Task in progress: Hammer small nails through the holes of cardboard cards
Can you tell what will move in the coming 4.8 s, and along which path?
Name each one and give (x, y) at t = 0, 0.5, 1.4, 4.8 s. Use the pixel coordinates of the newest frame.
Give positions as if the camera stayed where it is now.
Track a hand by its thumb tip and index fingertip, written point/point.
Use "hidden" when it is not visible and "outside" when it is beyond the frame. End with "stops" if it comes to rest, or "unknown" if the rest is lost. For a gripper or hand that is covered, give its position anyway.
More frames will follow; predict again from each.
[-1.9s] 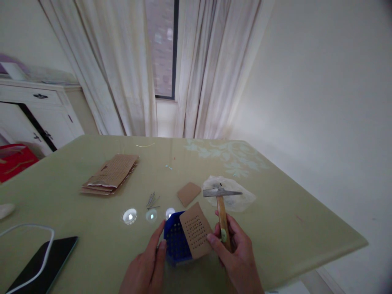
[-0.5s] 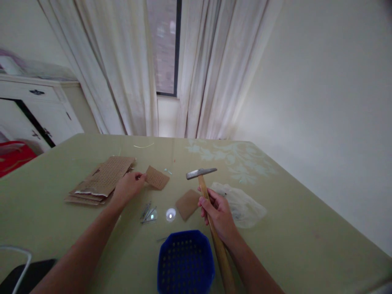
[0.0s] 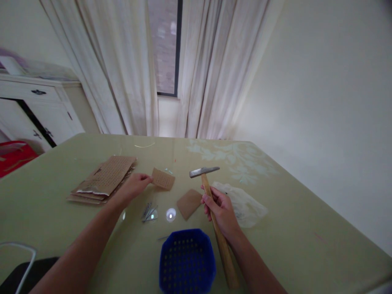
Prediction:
small hammer with wooden handle: (213, 214) (216, 214) (221, 212) (212, 224)
cardboard card with rows of holes: (169, 184) (181, 191) (187, 194) (187, 194)
plain cardboard card: (189, 203) (189, 203) (206, 221) (190, 251)
right hand: (201, 193)/(199, 187) (204, 192)/(202, 186) (210, 189)/(207, 183) (193, 232)/(192, 211)

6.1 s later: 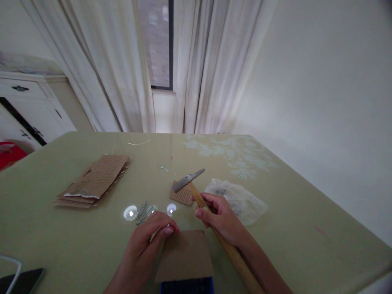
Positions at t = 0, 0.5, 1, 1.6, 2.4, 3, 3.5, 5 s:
small hammer with wooden handle: (210, 219) (210, 219) (209, 220) (207, 222) (208, 224) (209, 223) (209, 223) (224, 239)
plain cardboard card: (186, 256) (186, 250) (185, 262) (186, 261) (186, 260) (187, 261) (188, 261) (185, 266)
small steel nail: (168, 226) (172, 227) (172, 227) (168, 222) (170, 224) (170, 224) (173, 228) (178, 235)
left hand: (171, 223)/(176, 236) (174, 226)/(178, 239) (175, 227)/(180, 236) (170, 220)/(178, 224) (172, 224)/(179, 226) (172, 225)/(180, 227) (176, 226)/(181, 236) (178, 231)/(184, 246)
right hand: (192, 212)/(187, 203) (192, 213)/(188, 205) (188, 234)/(191, 209) (187, 245)/(187, 210) (188, 248)/(192, 218) (189, 244)/(194, 220) (188, 243)/(193, 220) (222, 246)/(210, 235)

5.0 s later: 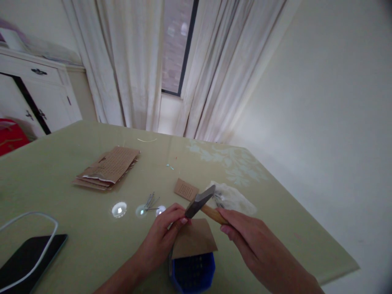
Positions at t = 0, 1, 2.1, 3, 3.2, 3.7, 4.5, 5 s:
small hammer with wooden handle: (225, 220) (231, 223) (221, 223) (229, 226) (227, 233) (227, 233) (224, 223) (226, 226)
plain cardboard card: (194, 238) (194, 237) (195, 238) (195, 242) (195, 241) (194, 241) (202, 242) (196, 242)
left hand: (186, 215)/(189, 228) (187, 225)/(194, 215) (181, 260)/(194, 219) (182, 261)/(192, 226) (182, 260)/(193, 226) (183, 262)/(195, 226) (186, 260)/(195, 219) (181, 260)/(190, 217)
right hand: (224, 224)/(214, 218) (226, 222)/(216, 215) (209, 223)/(213, 225) (219, 227)/(215, 227) (216, 230)/(212, 230) (215, 230)/(213, 233) (215, 225)/(219, 232) (220, 227)/(224, 238)

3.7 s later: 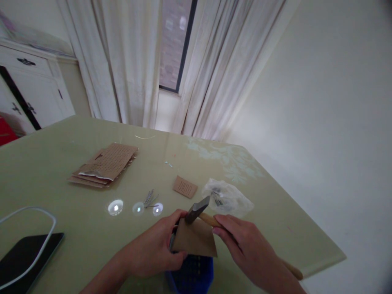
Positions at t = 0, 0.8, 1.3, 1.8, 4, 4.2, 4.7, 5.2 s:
small hammer with wooden handle: (226, 229) (223, 219) (226, 222) (227, 219) (200, 204) (202, 204) (202, 205) (205, 206)
plain cardboard card: (194, 238) (201, 238) (196, 238) (195, 236) (207, 221) (208, 225) (210, 225) (205, 230)
small steel nail: hidden hidden (186, 220) (185, 219) (193, 207) (193, 210) (194, 210) (191, 213)
left hand: (183, 258)/(194, 222) (186, 256)/(194, 216) (182, 256)/(190, 214) (182, 255)/(188, 215) (195, 242)/(190, 207) (194, 247)/(190, 208) (196, 251)/(192, 209) (195, 256)/(189, 212)
right hand: (215, 226)/(212, 229) (214, 221)/(218, 228) (219, 223)/(223, 234) (219, 216)/(221, 227) (197, 209)/(193, 204) (196, 205)/(193, 204) (194, 209)/(194, 206) (196, 212)/(196, 204)

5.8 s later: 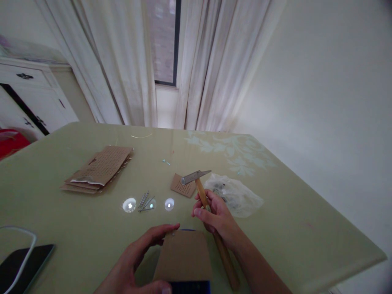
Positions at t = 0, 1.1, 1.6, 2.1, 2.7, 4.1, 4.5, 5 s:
small hammer with wooden handle: (210, 216) (212, 219) (205, 220) (204, 220) (205, 217) (204, 215) (207, 215) (225, 211)
small steel nail: hidden (147, 205) hidden hidden (172, 223) (178, 223) (181, 228) (183, 226)
left hand: (168, 283)/(171, 228) (145, 209)/(146, 208) unknown
right hand: (192, 209)/(196, 200) (196, 234)/(195, 207) (190, 218)/(191, 215) (189, 219)/(191, 216) (190, 213)/(190, 211) (191, 211)/(192, 213) (196, 203)/(195, 210) (213, 206)/(214, 215)

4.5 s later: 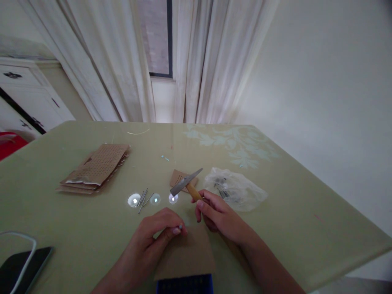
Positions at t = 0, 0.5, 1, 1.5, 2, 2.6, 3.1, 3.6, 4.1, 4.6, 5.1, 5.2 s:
small hammer with wooden handle: (207, 212) (226, 208) (234, 224) (227, 233) (228, 231) (232, 228) (231, 226) (231, 226) (228, 227) (224, 232) (212, 206) (213, 206)
plain cardboard card: (186, 254) (186, 254) (186, 254) (186, 254) (186, 254) (189, 246) (191, 246) (189, 248) (189, 249) (189, 247) (187, 250) (187, 250)
small steel nail: (181, 227) (182, 224) (182, 224) (182, 226) (183, 225) (181, 223) (185, 222) (187, 222) (186, 224) (183, 227) (181, 229) (181, 229)
left hand: (180, 223)/(184, 238) (179, 222)/(186, 236) (179, 223)/(188, 235) (180, 223)/(188, 233) (181, 224)/(188, 232) (182, 290)/(189, 212) (174, 272)/(186, 214) (174, 269)/(188, 219) (174, 272)/(189, 218) (173, 270)/(189, 215) (157, 200)/(158, 201) (153, 195)/(153, 198)
right hand: (195, 200)/(195, 206) (213, 203)/(214, 212) (223, 232)/(216, 222) (221, 237)/(215, 228) (220, 237)/(215, 229) (224, 231)/(219, 226) (221, 229)/(217, 227) (223, 229)/(218, 224) (220, 230)/(216, 227) (213, 233)/(209, 232) (198, 187)/(193, 185) (200, 189)/(194, 185)

